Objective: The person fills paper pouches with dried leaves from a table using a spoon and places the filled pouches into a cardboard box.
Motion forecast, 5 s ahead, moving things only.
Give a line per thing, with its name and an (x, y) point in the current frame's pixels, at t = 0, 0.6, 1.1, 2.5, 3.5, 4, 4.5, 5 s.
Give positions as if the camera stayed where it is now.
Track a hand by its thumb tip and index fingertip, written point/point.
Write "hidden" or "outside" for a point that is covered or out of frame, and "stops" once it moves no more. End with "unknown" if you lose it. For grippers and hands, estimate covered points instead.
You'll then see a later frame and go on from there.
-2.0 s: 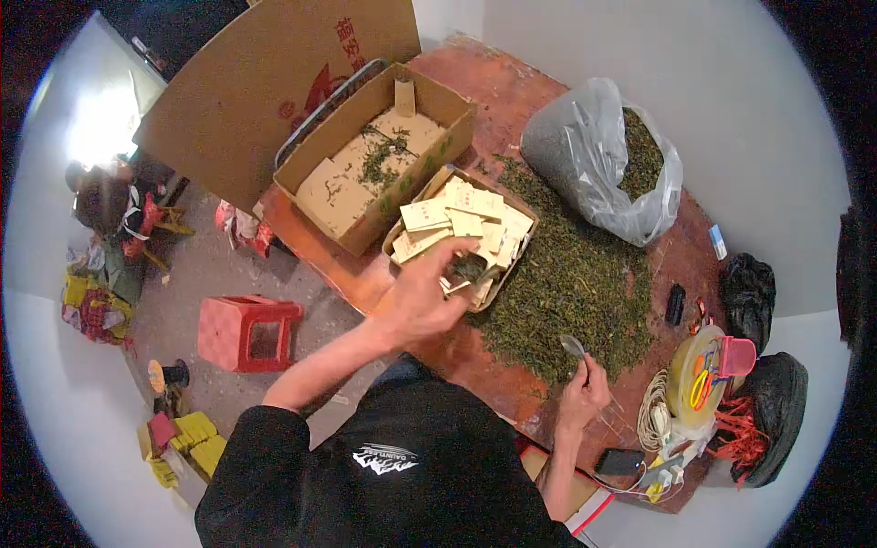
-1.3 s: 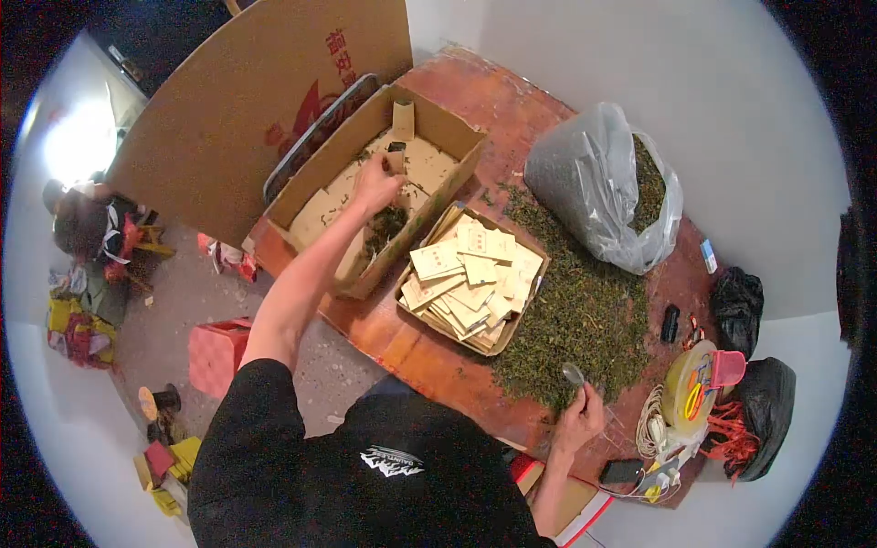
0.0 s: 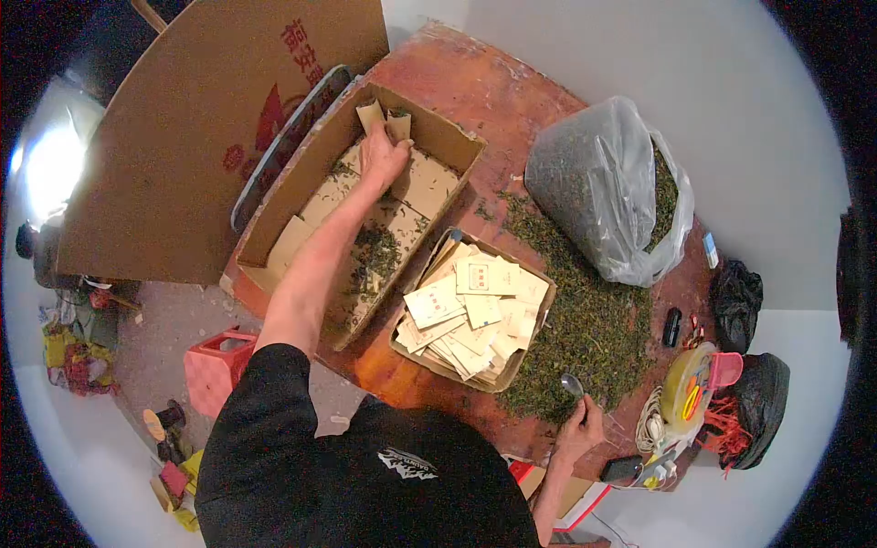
metal spoon: (574, 388) (574, 385) (574, 385) (601, 411) (602, 411) (612, 410) (603, 392) (601, 395)
kraft paper pouch: (399, 125) (401, 126) (404, 132) (412, 141) stops
kraft paper pouch: hidden hidden hidden (495, 279) (551, 324) (572, 398) (557, 393) (559, 395)
left hand: (407, 142)/(385, 128) (403, 140)/(381, 122) (414, 144)/(399, 131) (485, 296)/(505, 256) (542, 339)/(553, 301) (561, 408)/(574, 383) (547, 402)/(556, 381) (547, 403)/(558, 382)
right hand: (585, 404)/(588, 396) (584, 401)/(587, 395) (583, 399)/(587, 392) (610, 424)/(611, 417) (608, 425)/(610, 418) (618, 420)/(619, 414) (609, 396)/(608, 393) (607, 398)/(602, 395)

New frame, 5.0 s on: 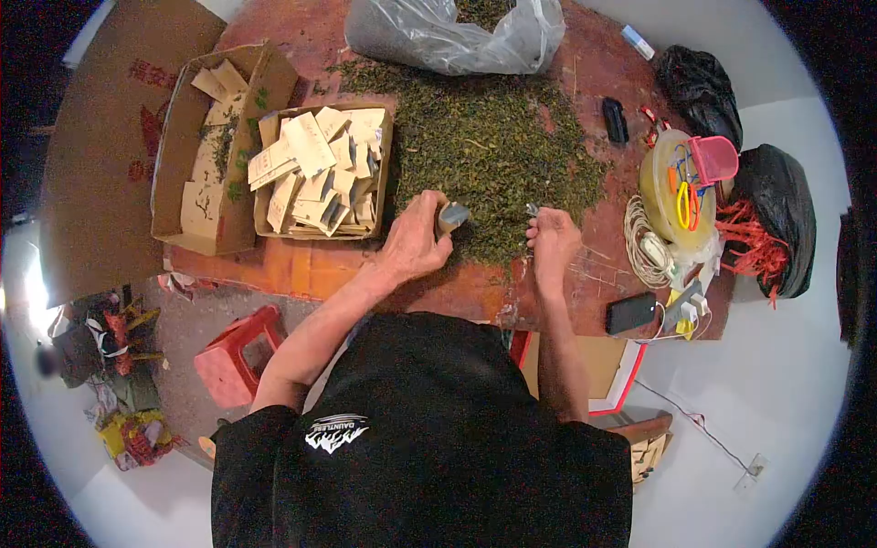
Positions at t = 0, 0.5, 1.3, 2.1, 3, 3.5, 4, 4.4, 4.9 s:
metal spoon: (533, 211) (531, 211) (523, 209) (488, 201) (522, 222) (518, 215) (524, 213) (517, 208) (491, 203)
right hand: (542, 212)/(538, 212) (542, 211)/(537, 210) (538, 210)/(534, 208) (501, 220)/(496, 209) (532, 224)/(530, 223) (525, 215)/(521, 213) (534, 212)/(529, 209) (529, 206)/(525, 205) (502, 209)/(500, 204)

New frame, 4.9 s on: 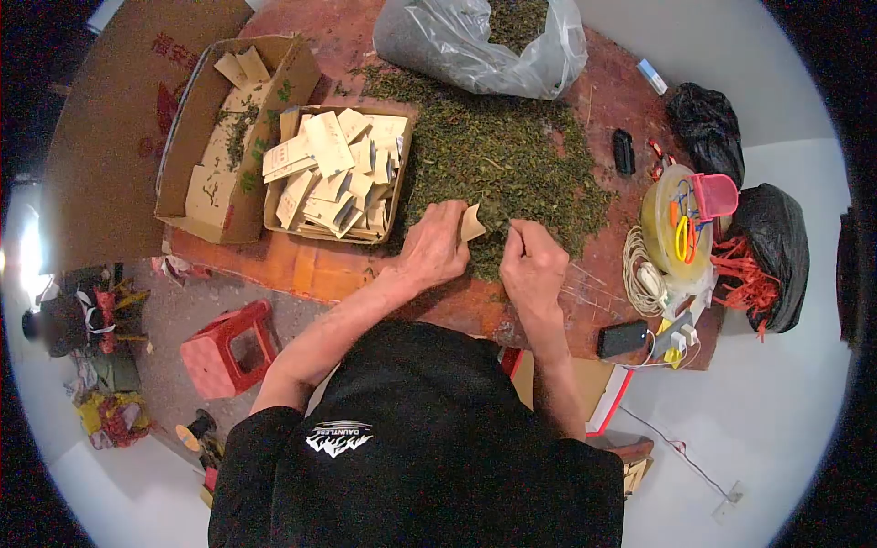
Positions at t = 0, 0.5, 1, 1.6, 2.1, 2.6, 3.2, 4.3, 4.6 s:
metal spoon: (504, 222) (488, 224) (500, 220) (488, 217) (514, 225) (513, 236) (518, 236) (525, 245) (513, 250)
kraft paper pouch: (471, 223) (472, 226) (467, 223) (466, 224) (447, 235) (427, 252) (425, 254) (228, 89) (238, 72)
left hand: (458, 239)/(463, 210) (468, 245)/(463, 205) (467, 242)/(460, 204) (465, 242)/(458, 206) (456, 251)/(440, 209) (432, 266)/(419, 231) (433, 271)/(419, 235) (244, 98)/(224, 97) (253, 80)/(232, 81)
right hand: (514, 229)/(513, 223) (497, 238)/(494, 226) (510, 242)/(508, 226) (505, 248)/(500, 228) (526, 248)/(525, 231) (526, 253)/(524, 239) (532, 250)/(532, 240) (538, 263)/(541, 252) (525, 266)/(529, 257)

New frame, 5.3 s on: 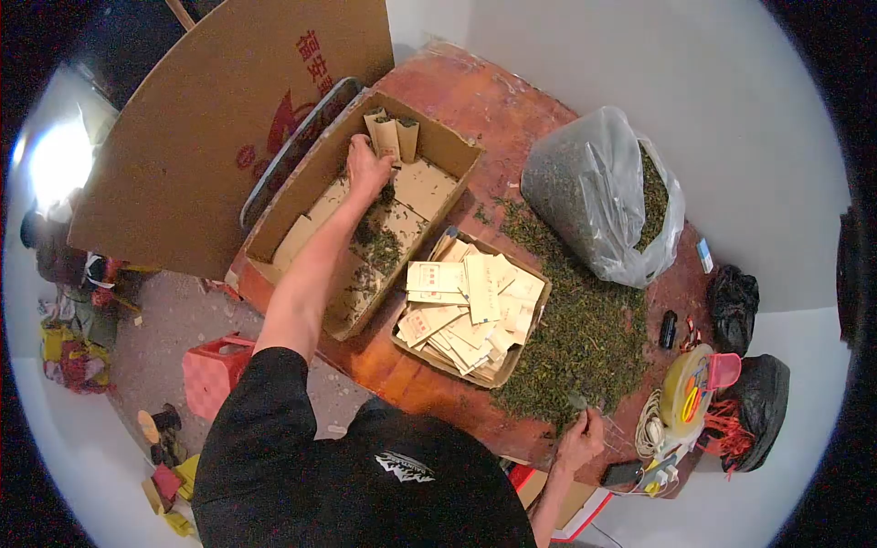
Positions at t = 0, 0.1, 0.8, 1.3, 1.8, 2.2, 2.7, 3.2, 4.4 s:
metal spoon: (580, 403) (580, 401) hidden hidden (600, 414) (595, 405) stops
kraft paper pouch: hidden hidden hidden hidden hidden hidden hidden (496, 268) (530, 336)
left hand: (389, 156)/(366, 140) (391, 156)/(369, 141) outside outside (621, 485)/(623, 488) (487, 348)/(480, 326) (511, 293)/(491, 259) (502, 287)/(478, 253) (530, 357)/(530, 318)
right hand: (585, 415)/(590, 408) (586, 415)/(591, 408) (590, 407)/(595, 400) (600, 420)/(604, 412) (610, 422)/(612, 414) (606, 413)/(608, 407) stops

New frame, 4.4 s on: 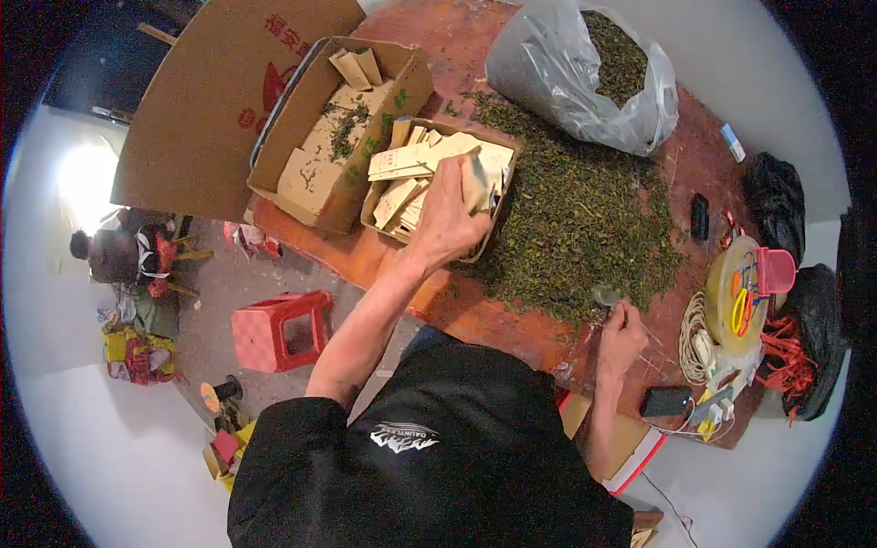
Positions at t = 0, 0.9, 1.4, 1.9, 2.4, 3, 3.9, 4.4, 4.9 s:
metal spoon: (608, 297) (584, 245) (562, 250) (556, 258) (619, 271) (641, 265) (626, 274) (620, 273) (606, 264)
kraft paper pouch: (473, 182) (527, 239) (533, 249) (536, 258) (541, 265) (543, 270) (551, 267) (548, 261) (549, 255)
left hand: (480, 206)/(468, 163) (526, 253)/(524, 222) (528, 264)/(531, 235) (540, 283)/(539, 244) (540, 287)/(542, 242) (540, 289)/(546, 251) (550, 290)/(553, 248) (548, 283)/(548, 243) (547, 281)/(543, 238)
right hand: (620, 308)/(623, 302) (601, 266)/(603, 254) (576, 268)/(575, 253) (571, 292)/(563, 267) (631, 293)/(634, 279) (648, 274)/(648, 269) (637, 277)/(632, 274) (633, 275)/(628, 273) (621, 265)/(615, 259)

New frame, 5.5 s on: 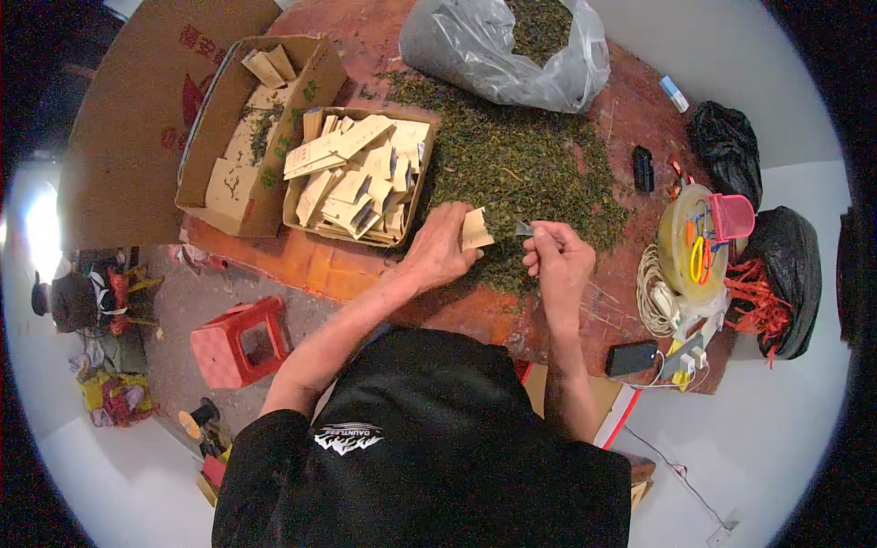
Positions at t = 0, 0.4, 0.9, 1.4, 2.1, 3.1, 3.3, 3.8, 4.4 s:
metal spoon: (523, 229) (505, 230) (495, 225) (536, 227) (539, 236) (543, 227) (545, 227) (547, 233) (559, 233)
kraft paper pouch: (476, 229) (478, 230) (479, 231) (480, 229) (482, 226) (509, 230) stops
left hand: (476, 252)/(468, 208) (473, 248)/(469, 208) (474, 244)/(471, 212) (478, 253)/(472, 213) (485, 250)/(476, 210) (506, 254)/(504, 206) (506, 256)/(504, 209) stops
right hand: (539, 228)/(531, 223) (518, 231)/(515, 225) (510, 251)/(502, 230) (552, 250)/(551, 236) (548, 239)/(545, 237) (557, 231)/(552, 225) (557, 231)/(553, 224) (564, 237)/(556, 230) (575, 236)/(567, 232)

